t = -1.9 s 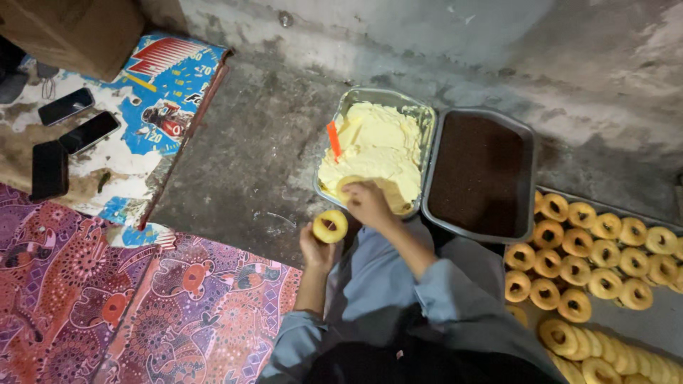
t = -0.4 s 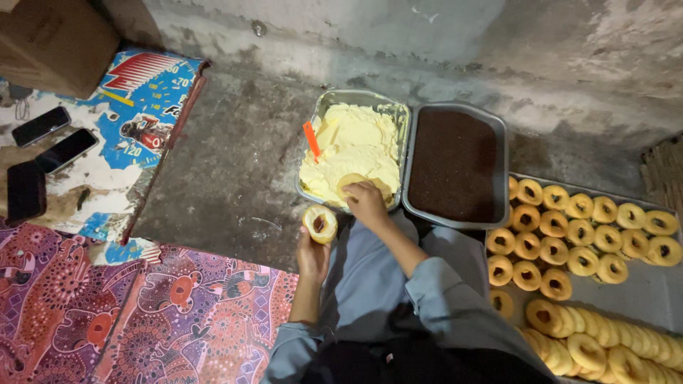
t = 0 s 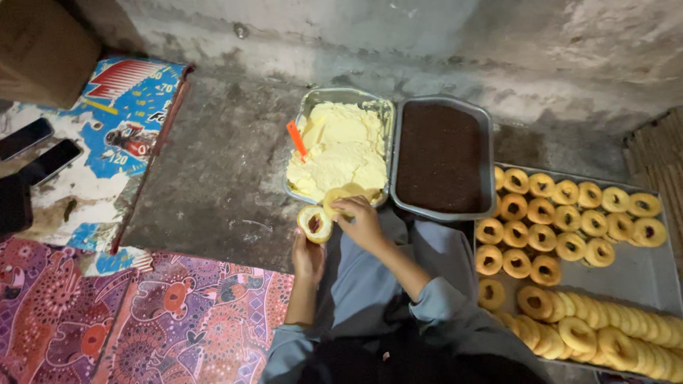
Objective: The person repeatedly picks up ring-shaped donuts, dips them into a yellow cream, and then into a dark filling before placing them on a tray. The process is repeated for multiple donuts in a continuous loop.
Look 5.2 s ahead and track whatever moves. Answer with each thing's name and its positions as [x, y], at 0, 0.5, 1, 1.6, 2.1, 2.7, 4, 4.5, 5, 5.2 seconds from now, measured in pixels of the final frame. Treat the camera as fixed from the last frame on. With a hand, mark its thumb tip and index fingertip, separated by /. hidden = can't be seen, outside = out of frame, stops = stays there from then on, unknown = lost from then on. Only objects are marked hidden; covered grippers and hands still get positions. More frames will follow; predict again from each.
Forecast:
golden ring donut: [314, 223] [394, 200] [437, 164] [442, 173] [551, 233] hidden hidden hidden hidden hidden
golden ring donut: [338, 203] [447, 175] [458, 189] [450, 160] [557, 239] [645, 263] [622, 257] stops
golden ring donut: [490, 294] [490, 294] [490, 294] [490, 294] [490, 294] [490, 294] [490, 294] [512, 281] [381, 282] [361, 258]
golden ring donut: [535, 302] [535, 302] [535, 302] [535, 302] [535, 302] [535, 302] [540, 298] [524, 287] [390, 281] [372, 264]
left hand: [297, 227]/[310, 215] [384, 200]/[391, 199] [436, 165]/[432, 159] [426, 172]/[438, 166] [428, 197]/[439, 196] [386, 223]/[397, 219] [388, 224]/[400, 218] [343, 235]/[348, 231] [377, 249]/[393, 240] [346, 242]/[369, 232]
right hand: [333, 218]/[331, 205] [441, 182]/[445, 172] [480, 189]/[477, 183] [465, 163]/[473, 149] [575, 243]/[572, 243] [661, 257]/[658, 254] [511, 288]/[528, 283] [520, 286]/[539, 282] [392, 283]/[395, 268] [371, 253]/[379, 239]

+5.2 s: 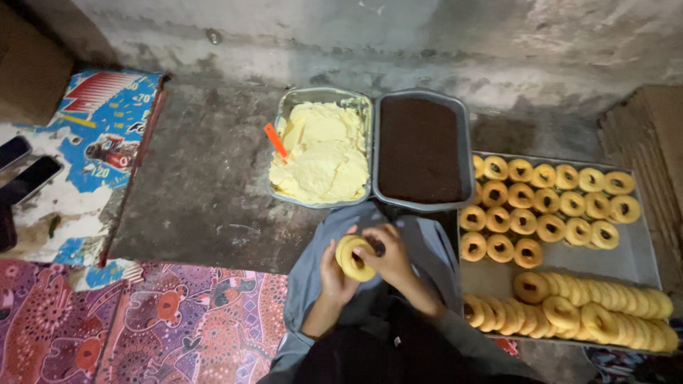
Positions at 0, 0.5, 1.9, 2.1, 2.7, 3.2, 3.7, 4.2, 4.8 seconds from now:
golden ring donut: [349, 254] [298, 239] [294, 220] [292, 223] [378, 205] [416, 169] [397, 173] [405, 172] [430, 173]
golden ring donut: [360, 259] [310, 230] [309, 190] [299, 214] [421, 176] [438, 190] [425, 170] [432, 167] [426, 165]
left hand: [333, 240]/[354, 228] [282, 233]/[300, 225] [282, 225]/[289, 211] [276, 222]/[290, 210] [366, 208]/[374, 202] [412, 167]/[414, 160] [384, 175]/[392, 170] [391, 175]/[401, 169] [417, 169]/[428, 164]
right hand: [358, 248]/[364, 234] [305, 241]/[305, 227] [306, 204]/[300, 194] [304, 225]/[298, 216] [417, 181]/[419, 173] [462, 187]/[460, 181] [427, 179]/[425, 168] [454, 166]/[450, 152] [449, 164]/[449, 159]

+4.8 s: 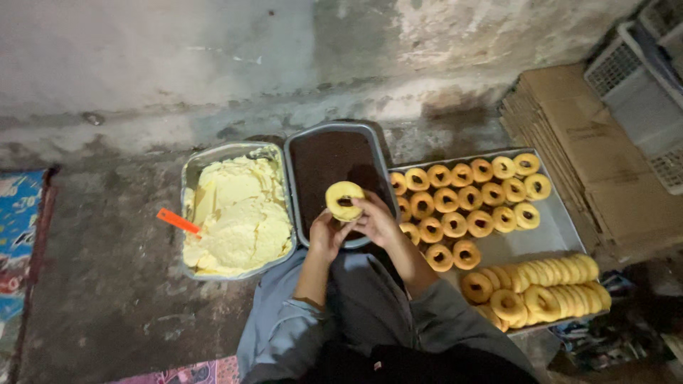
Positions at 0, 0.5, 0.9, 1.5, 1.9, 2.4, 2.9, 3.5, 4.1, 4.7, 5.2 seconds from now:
golden ring donut: [344, 211] [527, 222] [555, 221] hidden hidden hidden hidden hidden hidden hidden hidden
golden ring donut: [345, 198] [534, 220] [559, 220] [552, 210] stops
golden ring donut: [490, 282] [490, 282] [490, 282] [490, 282] [490, 282] [411, 286] [335, 289] [242, 301] [236, 295] [235, 292] [246, 285]
golden ring donut: [477, 287] [477, 287] [477, 287] [477, 287] [477, 287] [475, 285] [352, 294] [228, 278] [219, 270] [228, 262] [232, 281]
left hand: [330, 211]/[341, 202] [391, 275]/[391, 266] [400, 262]/[400, 257] [402, 261]/[402, 256] [400, 259]/[399, 256] [393, 272]/[392, 272] [323, 278]/[336, 268] [200, 312]/[217, 296] [204, 313]/[212, 293] [203, 313]/[211, 293] [218, 300]/[228, 283]
right hand: [358, 199]/[358, 192] [545, 212]/[539, 206] [568, 209]/[563, 208] [563, 200]/[555, 206] [540, 215]/[556, 226] [470, 282]/[485, 271] [343, 297]/[344, 273] [237, 290]/[228, 279] [224, 286]/[215, 278] [228, 273]/[221, 265] [245, 296]/[235, 286]

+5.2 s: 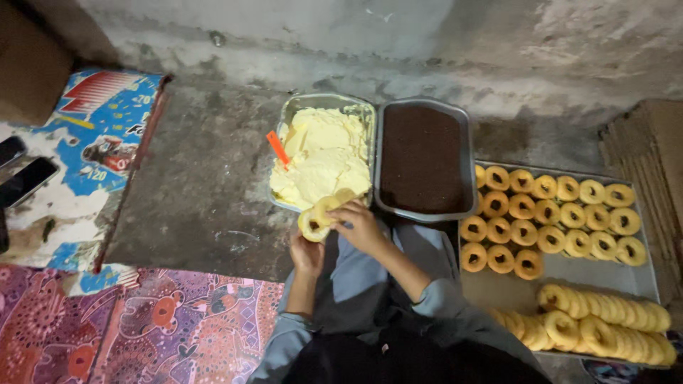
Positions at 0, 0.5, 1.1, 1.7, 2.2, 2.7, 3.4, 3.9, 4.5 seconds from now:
golden ring donut: [313, 225] [387, 200] [409, 182] [453, 205] hidden hidden hidden hidden hidden
golden ring donut: [330, 210] [432, 194] [443, 179] [466, 197] [512, 285] [479, 283] stops
golden ring donut: hidden hidden hidden hidden [581, 296] [581, 296] [474, 270] [397, 252] [371, 258]
golden ring donut: [553, 300] [553, 300] [553, 300] [553, 300] [553, 300] [553, 300] [578, 276] [409, 253] [384, 247]
left hand: [300, 226]/[311, 214] [378, 199]/[384, 194] [398, 180]/[408, 178] [418, 188]/[418, 185] [401, 203]/[396, 193] [374, 217]/[373, 208] [388, 223]/[395, 223] [389, 238]/[406, 237] [359, 243]/[379, 242]
right hand: [334, 227]/[329, 215] [428, 199]/[424, 191] [446, 186]/[445, 175] [477, 206]/[475, 199] [514, 284]/[512, 273] [484, 281]/[487, 268] [575, 268]/[606, 272] [425, 252]/[425, 235] [390, 245]/[394, 234]

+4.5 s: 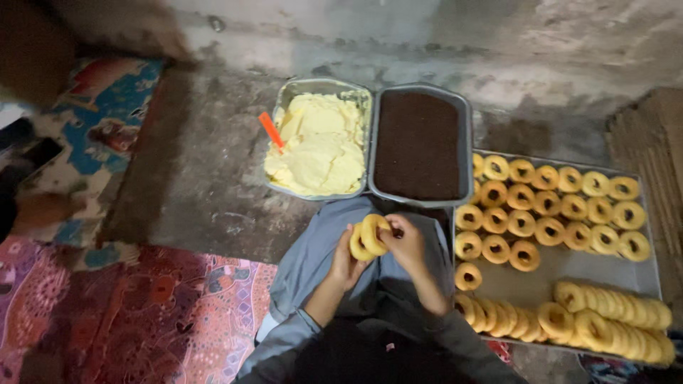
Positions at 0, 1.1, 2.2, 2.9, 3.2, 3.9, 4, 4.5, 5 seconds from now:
golden ring donut: [362, 243] [298, 213] [290, 212] [288, 212] [297, 207] [331, 203] [339, 208] [381, 193] [411, 169]
golden ring donut: [376, 234] [317, 159] [307, 174] [291, 191] [311, 186] [344, 189] [346, 192] [426, 170] [444, 180]
left hand: [348, 227]/[369, 227] [277, 214]/[292, 204] [270, 208]/[286, 198] [274, 208]/[287, 196] [280, 206]/[292, 194] [320, 205]/[331, 195] [327, 205]/[339, 196] [373, 189]/[381, 186] [409, 174]/[406, 170]
right hand: [379, 230]/[384, 219] [316, 178]/[312, 167] [307, 191]/[301, 178] [297, 207]/[291, 192] [312, 206]/[307, 191] [348, 208]/[343, 193] [351, 209]/[347, 193] [421, 176]/[423, 167] [466, 178]/[457, 174]

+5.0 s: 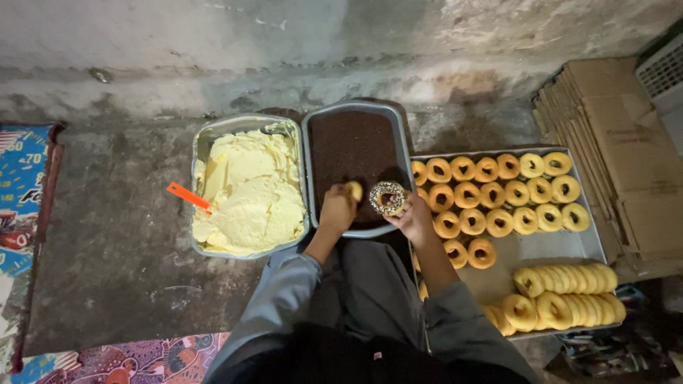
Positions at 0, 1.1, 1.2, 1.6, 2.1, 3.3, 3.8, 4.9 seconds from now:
golden ring donut: [353, 192] [476, 260] [482, 279] hidden hidden hidden hidden hidden
golden ring donut: [387, 198] [483, 254] [486, 273] [460, 279] stops
golden ring donut: hidden hidden hidden hidden hidden [258, 299] [235, 279] [236, 280]
golden ring donut: hidden hidden hidden hidden hidden [263, 310] [235, 238] [250, 239]
left hand: [351, 201]/[347, 196] [338, 229]/[348, 222] [331, 245]/[344, 238] [318, 245]/[331, 236] [318, 248]/[331, 238] [244, 287]/[260, 277] [212, 281]/[227, 269] [216, 282]/[229, 268]
right hand: [407, 194]/[399, 190] [490, 260]/[490, 247] [492, 272]/[492, 260] [462, 278]/[460, 265] [458, 291]/[477, 281] [270, 327]/[259, 305] [234, 253]/[227, 243] [250, 254]/[241, 245]

